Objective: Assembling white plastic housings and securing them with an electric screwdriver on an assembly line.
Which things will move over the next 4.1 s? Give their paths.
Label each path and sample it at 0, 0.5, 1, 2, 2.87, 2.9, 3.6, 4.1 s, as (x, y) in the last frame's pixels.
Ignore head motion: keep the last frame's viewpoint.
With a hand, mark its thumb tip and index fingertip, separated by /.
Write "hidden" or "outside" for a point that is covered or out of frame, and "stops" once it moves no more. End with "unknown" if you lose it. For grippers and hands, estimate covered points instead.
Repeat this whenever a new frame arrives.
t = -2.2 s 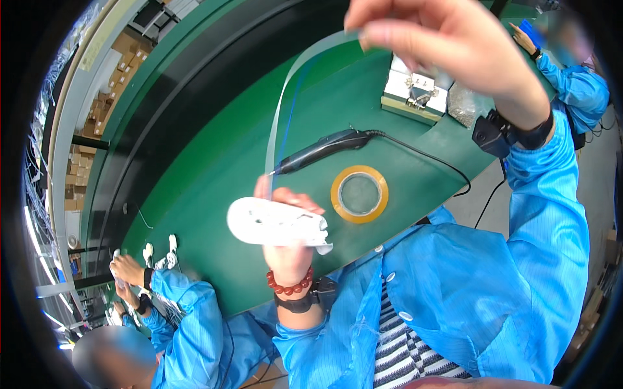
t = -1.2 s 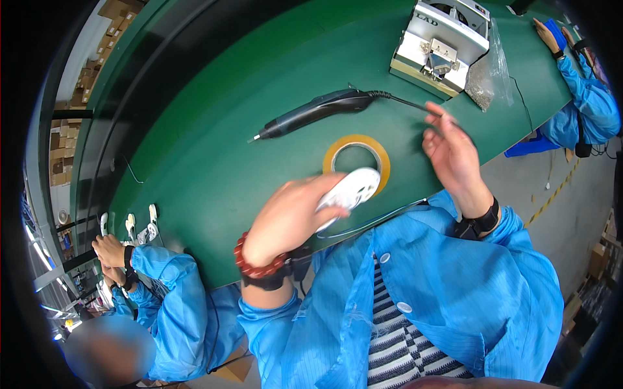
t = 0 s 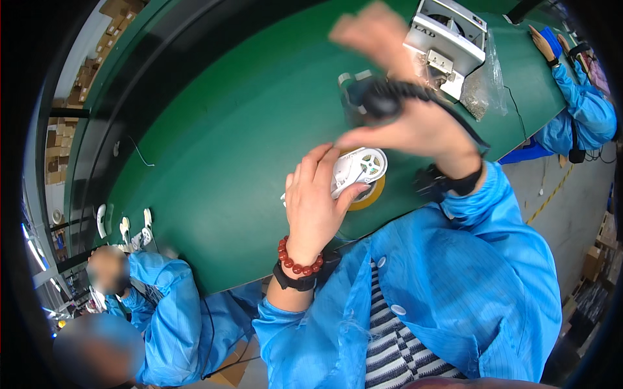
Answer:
white plastic housing with wire: (338, 177) (343, 175) (344, 175) (342, 175) (324, 186) (327, 185) (336, 177) (350, 166)
black electric screwdriver: (370, 99) (441, 64) (499, 45) (478, 104) (413, 96) (418, 92) (398, 74) (498, 81)
left hand: (357, 189)/(337, 150) (358, 190)/(339, 154) (356, 190)/(337, 155) (363, 186)/(342, 152) (351, 192)/(328, 160) (352, 192)/(329, 160) (362, 184)/(337, 152) (362, 187)/(367, 152)
right hand: (345, 138)/(351, 37) (385, 76)/(394, 63) (458, 32)/(463, 32) (461, 105)/(436, 66) (330, 136)/(327, 107) (331, 137)/(328, 107) (318, 126)/(329, 114) (514, 62)/(500, 50)

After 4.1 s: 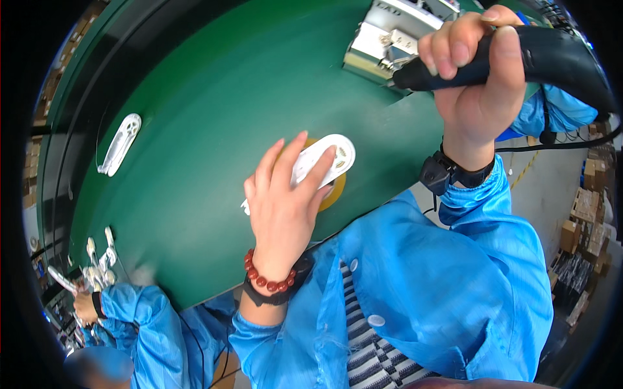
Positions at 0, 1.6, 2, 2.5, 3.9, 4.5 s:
white plastic housing with wire: (305, 168) (300, 159) (284, 188) (286, 163) (301, 179) (313, 174)
black electric screwdriver: (501, 60) (435, 52) (436, 63) (427, 76) (409, 151) (507, 55)
left hand: (321, 190)/(322, 151) (310, 175)/(323, 144) (280, 191)/(289, 169) (300, 174)/(306, 140) (331, 182)/(329, 154) (331, 185)/(334, 152)
right hand: (511, 40)/(490, 25) (436, 33)/(423, 25) (467, 47)/(443, 31) (487, 65)/(446, 35) (351, 173)/(358, 143) (487, 37)/(484, 24)

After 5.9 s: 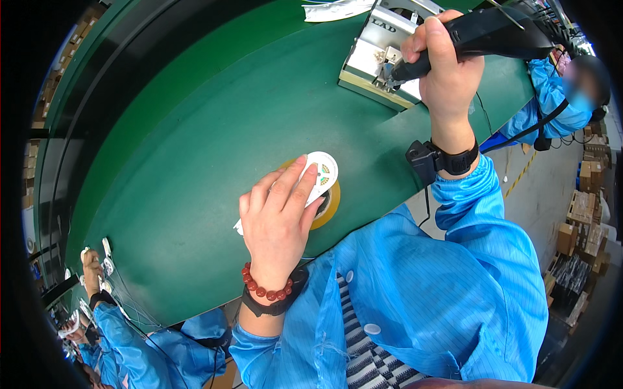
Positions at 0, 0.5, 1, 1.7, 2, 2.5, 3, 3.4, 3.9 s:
white plastic housing with wire: (295, 189) (275, 210) (248, 238) (222, 264) (217, 263) (226, 275) (231, 265) (123, 206) (178, 59)
black electric screwdriver: (467, 41) (435, 43) (352, 237) (314, 253) (321, 229) (312, 247) (422, 343) (458, 326) (453, 243)
left hand: (311, 202)/(314, 169) (302, 208)/(279, 174) (312, 212)/(281, 179) (298, 219)/(270, 183) (296, 220)/(267, 184) (311, 222)/(277, 188) (291, 234)/(259, 197) (164, 211)/(134, 168) (192, 71)/(175, 47)
right hand: (435, 27)/(431, 28) (400, 39)/(402, 37) (304, 262)/(284, 181) (244, 269)/(230, 215) (242, 252)/(243, 224) (265, 265)/(271, 221) outside/(477, 380) unknown

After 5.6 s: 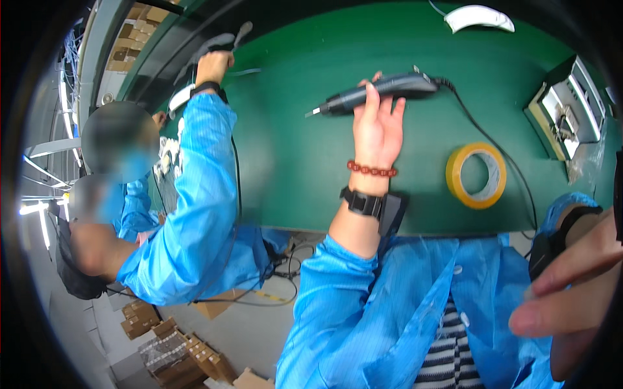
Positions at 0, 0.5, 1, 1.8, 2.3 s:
black electric screwdriver: (380, 91) (361, 94) (368, 92) (370, 96) (366, 98)
left hand: (366, 87)/(372, 79) (353, 89)/(350, 82) (362, 88)/(357, 79) (362, 91)/(358, 80) (361, 95)/(356, 83)
right hand: (259, 41)/(265, 53) (479, 227)/(448, 197) (403, 274)/(361, 230) outside (507, 356)/(500, 349)

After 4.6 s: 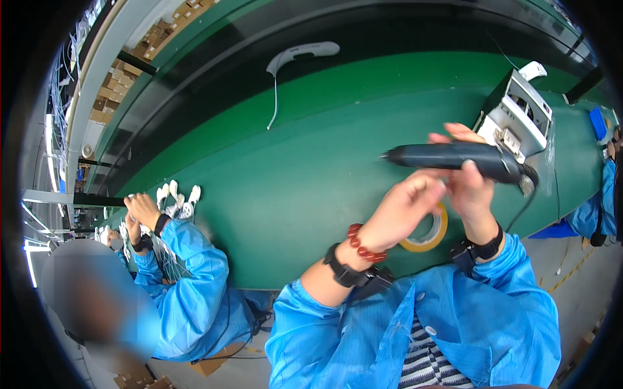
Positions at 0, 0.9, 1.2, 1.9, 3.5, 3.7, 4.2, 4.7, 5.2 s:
black electric screwdriver: (453, 159) (490, 237) (498, 234) (578, 183) (542, 173) (505, 212) (492, 198) (483, 219) (489, 245)
white plastic housing with wire: (302, 51) (342, 49) (385, 163) (395, 230) (426, 220) (417, 224) (407, 228) (409, 233) (416, 259)
left hand: (438, 184)/(451, 185) (304, 70)/(294, 72) (315, 185)/(311, 179) (338, 251)/(339, 251) (414, 240)/(405, 206) (415, 238)/(406, 206) (418, 240)/(407, 208) (417, 243)/(406, 214) (410, 255)/(401, 239)
right hand: (467, 163)/(456, 133) (451, 239)/(468, 214) (455, 240)/(471, 217) (589, 170)/(580, 164) (538, 165)/(527, 146) (493, 229)/(480, 185) (444, 211)/(446, 180) (427, 235)/(439, 202) (405, 245)/(423, 231)

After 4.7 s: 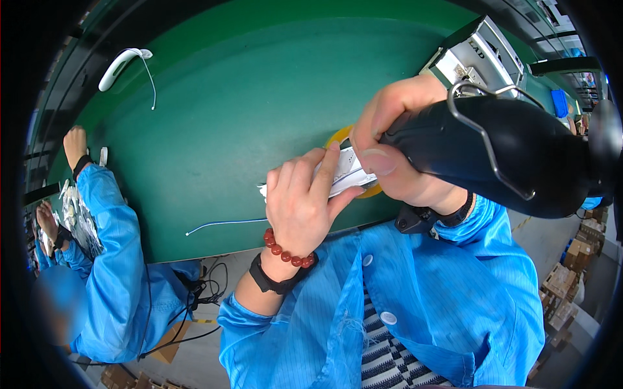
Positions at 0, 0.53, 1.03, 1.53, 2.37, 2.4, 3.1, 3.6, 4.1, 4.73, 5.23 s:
black electric screwdriver: (472, 148) (466, 195) (581, 121) (574, 116) (536, 296) (518, 319) (473, 300) (458, 308) (461, 297) (582, 134) hidden
white plastic housing with wire: (331, 173) (325, 199) (327, 184) (331, 195) (322, 192) (322, 192) (321, 192) (323, 191) (326, 189) (332, 189) hidden
left hand: (352, 189)/(333, 149) (343, 205)/(327, 183) (330, 209)/(317, 163) (324, 222)/(336, 201) (325, 218)/(323, 199) (325, 217)/(324, 199) (330, 217)/(327, 200) (327, 216)/(329, 195) (332, 218)/(333, 194) (325, 217)/(332, 197) unknown
right hand: (364, 175)/(384, 116) (328, 194)/(357, 169) (574, 92)/(567, 83) (561, 89)/(553, 83) (529, 316)/(537, 249) (503, 359)/(516, 293) (426, 325)/(436, 250) (401, 326)/(434, 279) (391, 315)/(424, 276) (579, 108)/(568, 106) unknown

